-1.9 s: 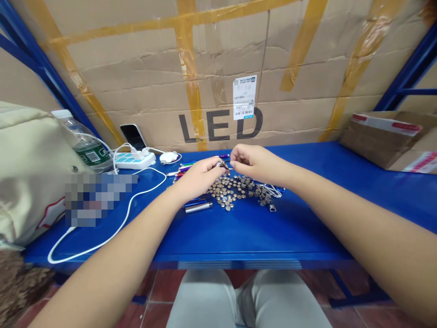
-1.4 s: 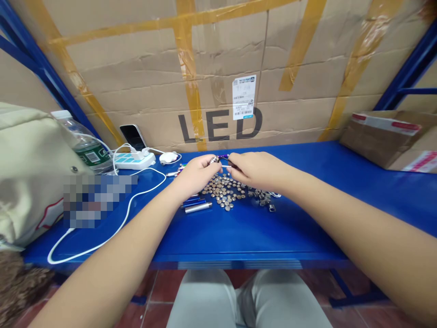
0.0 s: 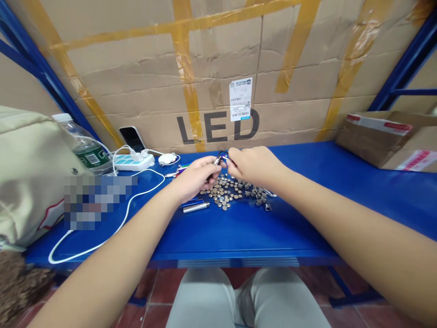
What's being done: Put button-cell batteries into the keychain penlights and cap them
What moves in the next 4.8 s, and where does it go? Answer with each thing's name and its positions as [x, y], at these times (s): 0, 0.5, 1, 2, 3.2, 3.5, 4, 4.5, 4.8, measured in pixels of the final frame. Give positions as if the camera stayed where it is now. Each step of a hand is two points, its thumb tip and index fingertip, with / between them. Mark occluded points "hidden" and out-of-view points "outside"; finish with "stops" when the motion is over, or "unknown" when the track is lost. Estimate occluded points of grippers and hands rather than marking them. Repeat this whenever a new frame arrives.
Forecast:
silver penlight: hidden hidden hidden [187, 182] [216, 173] [217, 175] stops
left hand: [221, 167]/[221, 167] [212, 165]/[209, 162] [201, 169]/[202, 168] [182, 190]/[180, 190] [220, 175]/[220, 176] [220, 177]/[220, 177] stops
right hand: [228, 160]/[234, 160] [234, 161]/[238, 167] [237, 161]/[237, 162] [237, 187]/[235, 188] [239, 189]/[233, 191] [239, 190]/[237, 190] stops

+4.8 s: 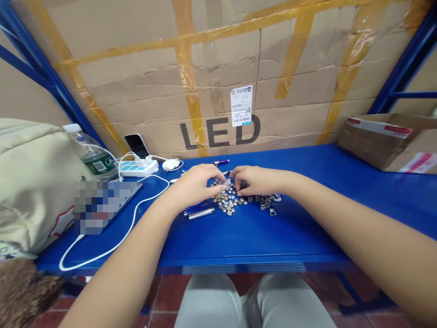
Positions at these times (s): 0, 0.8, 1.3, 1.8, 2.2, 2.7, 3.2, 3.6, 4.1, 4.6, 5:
right hand: [240, 194]/[239, 194] [234, 192]/[234, 191] [238, 192]/[236, 192] [240, 191]/[238, 195] [244, 202]/[241, 202] [246, 200]/[242, 204] [249, 200]/[242, 206] [249, 202]/[243, 206] [245, 200]/[241, 204] [241, 192]/[241, 199] [241, 199]/[236, 204]

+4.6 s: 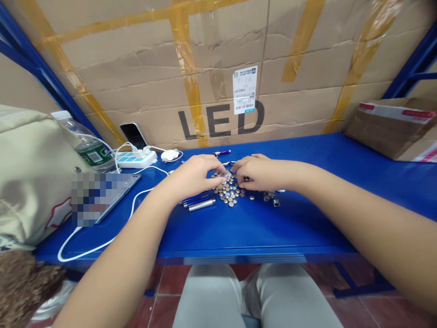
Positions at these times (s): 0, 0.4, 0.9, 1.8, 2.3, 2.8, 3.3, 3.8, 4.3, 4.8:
right hand: [243, 183]/[243, 190] [243, 190]/[237, 195] [239, 183]/[240, 191] [233, 181]/[233, 187] [236, 186]/[233, 189] [240, 190]/[237, 195] [238, 187]/[232, 193] [238, 191]/[231, 196] [239, 192]/[238, 195] [228, 191]/[220, 196]

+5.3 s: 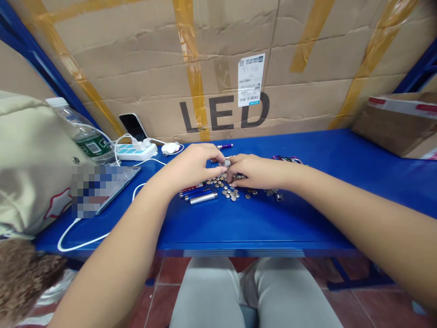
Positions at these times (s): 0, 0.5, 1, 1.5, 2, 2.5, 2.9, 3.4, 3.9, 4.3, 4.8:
silver penlight: [223, 164] [223, 163] [213, 152] [217, 160] [222, 161] [222, 160] [222, 161] stops
button-cell battery: hidden hidden hidden hidden hidden hidden hidden [239, 176] [228, 162] hidden hidden
left hand: [224, 169]/[225, 168] [224, 167]/[224, 167] [214, 156]/[214, 156] [218, 163]/[217, 163] [228, 166]/[227, 165] [225, 164]/[223, 163] [223, 165]/[222, 164] [225, 167]/[223, 166] stops
right hand: [235, 183]/[229, 186] [240, 183]/[235, 186] [236, 185]/[230, 188] [238, 179]/[234, 182] [233, 160]/[228, 160] [244, 170]/[240, 168] [245, 183]/[241, 186] [243, 176]/[242, 177] [229, 164]/[227, 162] [242, 186]/[240, 185] [239, 178]/[238, 182]

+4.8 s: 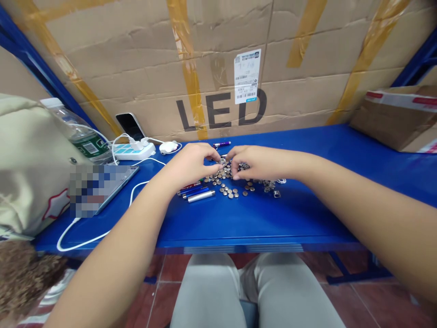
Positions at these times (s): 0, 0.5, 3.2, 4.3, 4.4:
silver penlight: [219, 161] [221, 163] [221, 163] [226, 156] [227, 155]
button-cell battery: [234, 177] [227, 160] hidden hidden hidden
left hand: [221, 165]/[220, 165] [225, 168]/[223, 167] [225, 168]/[223, 166] [229, 158]/[233, 157] [227, 157]/[232, 155]
right hand: [236, 175]/[235, 179] [228, 160]/[228, 162] unknown

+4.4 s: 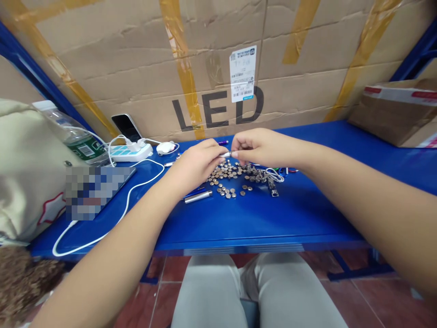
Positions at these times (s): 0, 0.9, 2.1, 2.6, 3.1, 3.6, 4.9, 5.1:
silver penlight: [223, 155] [222, 148] [226, 145] [221, 146] [223, 140] [216, 147] [215, 155] [210, 151]
metal end cap with ring: [232, 153] [227, 146] [231, 142] [230, 142] [228, 136] [229, 138] [220, 153] [215, 147]
left hand: [223, 157]/[229, 154] [218, 151]/[226, 146] [223, 149]/[229, 143] [226, 150]/[228, 143] [224, 146]/[228, 137] [223, 145]/[225, 139] [231, 153]/[222, 165] [225, 149]/[215, 162]
right hand: [232, 155]/[237, 157] [222, 142]/[231, 157] [227, 136]/[243, 151] [229, 142]/[241, 150] [227, 129]/[242, 149] [273, 154]/[275, 155] [231, 154]/[230, 158] [226, 150]/[226, 153]

